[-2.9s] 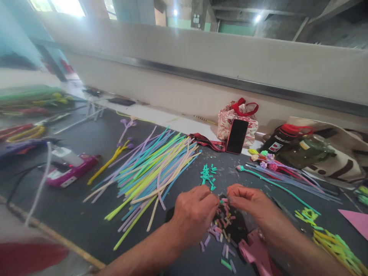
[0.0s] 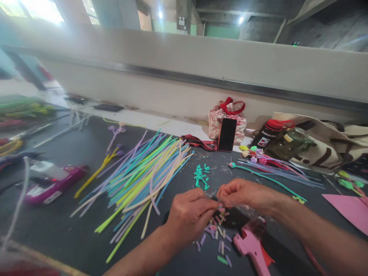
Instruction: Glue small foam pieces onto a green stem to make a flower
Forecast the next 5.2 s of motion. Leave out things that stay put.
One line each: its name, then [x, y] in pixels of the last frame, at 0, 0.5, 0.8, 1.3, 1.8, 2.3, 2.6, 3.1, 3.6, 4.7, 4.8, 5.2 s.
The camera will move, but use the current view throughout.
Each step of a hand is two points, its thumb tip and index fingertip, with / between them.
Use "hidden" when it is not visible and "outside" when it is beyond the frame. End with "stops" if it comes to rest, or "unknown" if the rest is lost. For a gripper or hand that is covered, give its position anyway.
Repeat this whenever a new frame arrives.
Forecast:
green stem with pink flower head: [220, 205] [214, 196] [213, 195] [210, 190] [207, 188] [207, 187] [204, 185] [214, 198] [219, 201] [213, 191] [213, 191] [216, 197]
left hand: [215, 206]/[220, 208] [214, 198]/[211, 202] [214, 197]/[208, 200] [212, 193]/[206, 196] [210, 191]/[205, 194] [208, 191]/[204, 193] [204, 194]/[202, 194] [211, 207]/[209, 206] [218, 210]/[215, 211] [213, 196]/[211, 205] [213, 196]/[213, 205] [215, 200]/[215, 210]
right hand: [223, 205]/[228, 209] [223, 198]/[216, 192] [213, 198]/[211, 196] [212, 192]/[208, 192] [210, 191]/[206, 192] [210, 191]/[206, 192] [218, 193]/[209, 188] [220, 204]/[204, 199] [221, 205]/[217, 206] [221, 200]/[223, 205] [223, 203]/[226, 208] [226, 203]/[227, 209]

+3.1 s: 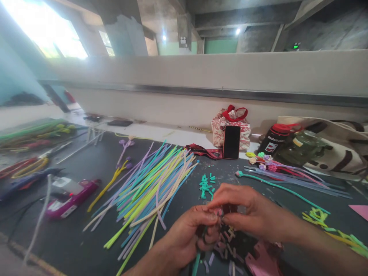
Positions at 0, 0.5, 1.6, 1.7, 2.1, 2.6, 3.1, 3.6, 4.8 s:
green stem with pink flower head: [219, 212] [225, 215] [219, 204] [219, 204] [222, 210] [226, 221] [227, 223] [226, 222] [213, 201]
left hand: [217, 222]/[215, 221] [225, 226]/[223, 226] [219, 209]/[218, 220] [219, 209]/[220, 220] [221, 214]/[222, 225] [224, 223]/[227, 234] [233, 228]/[226, 240] [230, 228]/[227, 235] [225, 221]/[220, 222]
right hand: [226, 218]/[209, 213] [228, 220]/[223, 220] [228, 214]/[230, 220] [230, 217]/[233, 223] [233, 217]/[235, 225] [233, 221]/[236, 229] [235, 223]/[237, 230] [236, 221]/[237, 230] [230, 220]/[230, 224]

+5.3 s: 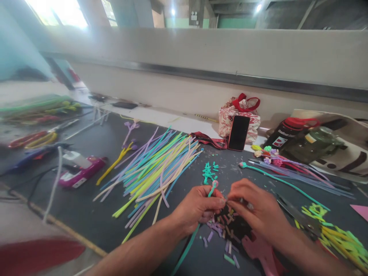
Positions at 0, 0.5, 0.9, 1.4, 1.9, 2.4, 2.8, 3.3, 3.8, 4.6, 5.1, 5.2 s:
green stem with pink flower head: [214, 186] [224, 198] [228, 207] [228, 212] [228, 210] [227, 209] [227, 209] [229, 207] [229, 204] [231, 210] [233, 215] [233, 215]
left hand: [226, 203]/[220, 203] [226, 206]/[230, 221] [229, 216]/[233, 235] [225, 220]/[232, 237] [226, 220]/[228, 235] [227, 221]/[227, 236] [223, 220]/[230, 237] [226, 211]/[228, 231] [230, 208]/[226, 228] [228, 214]/[220, 231] [226, 219]/[220, 234] [226, 220]/[220, 234]
right hand: [231, 202]/[227, 204] [242, 201]/[236, 202] [239, 209]/[235, 214] [237, 212]/[232, 218] [234, 213]/[231, 217] [234, 213]/[232, 218] [234, 210]/[233, 216] [239, 208]/[231, 207] [240, 210]/[236, 211] [234, 213]/[230, 212] [235, 217]/[231, 220] [236, 217]/[231, 221]

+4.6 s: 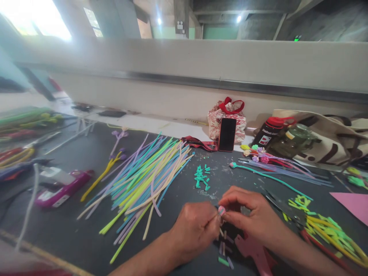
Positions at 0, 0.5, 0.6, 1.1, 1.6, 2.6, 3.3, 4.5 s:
green stem with pink flower head: [221, 211] [223, 216] [223, 216] [222, 216] [221, 214] [216, 199] [218, 208] [221, 210]
left hand: [218, 216]/[211, 234] [216, 221]/[212, 237] [217, 222]/[212, 237] [216, 221]/[212, 235] [216, 220]/[214, 231] [216, 202]/[212, 208] [216, 211]/[217, 217] [217, 213]/[218, 218]
right hand: [224, 214]/[220, 214] [225, 217]/[221, 222] [226, 218]/[221, 222] [226, 218]/[222, 223] [226, 216]/[224, 218] [230, 201]/[224, 196] [221, 209]/[218, 210] [228, 211]/[226, 217]

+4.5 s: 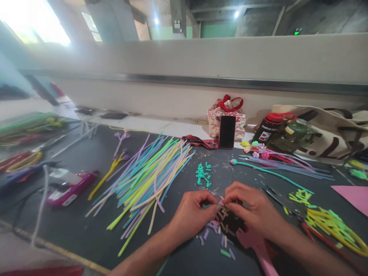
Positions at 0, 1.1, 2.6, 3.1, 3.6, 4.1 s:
left hand: [217, 207]/[219, 213] [219, 210]/[220, 214] [222, 209]/[220, 219] [220, 210]/[222, 218] [219, 210]/[221, 218] [218, 200]/[213, 207]
right hand: [228, 205]/[226, 210] [229, 205]/[229, 212] [228, 209]/[224, 209] [226, 208]/[224, 211] [227, 207]/[224, 213] [231, 200]/[225, 197]

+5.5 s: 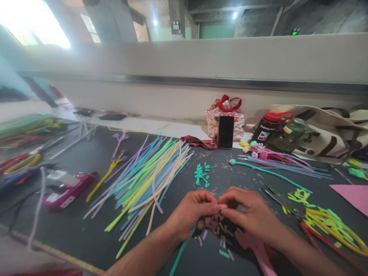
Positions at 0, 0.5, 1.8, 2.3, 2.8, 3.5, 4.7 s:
green stem with pink flower head: [223, 207] [222, 207] [225, 206] [220, 201] stops
light pink hot glue gun: [252, 243] [252, 243] [252, 243] [257, 239] [263, 233] [261, 236] [261, 237]
left hand: [222, 206]/[216, 210] [221, 208]/[215, 211] [224, 206]/[218, 210] [215, 204]/[215, 206] stops
right hand: [224, 210]/[219, 210] [224, 214]/[217, 209] [264, 266]/[273, 247] unknown

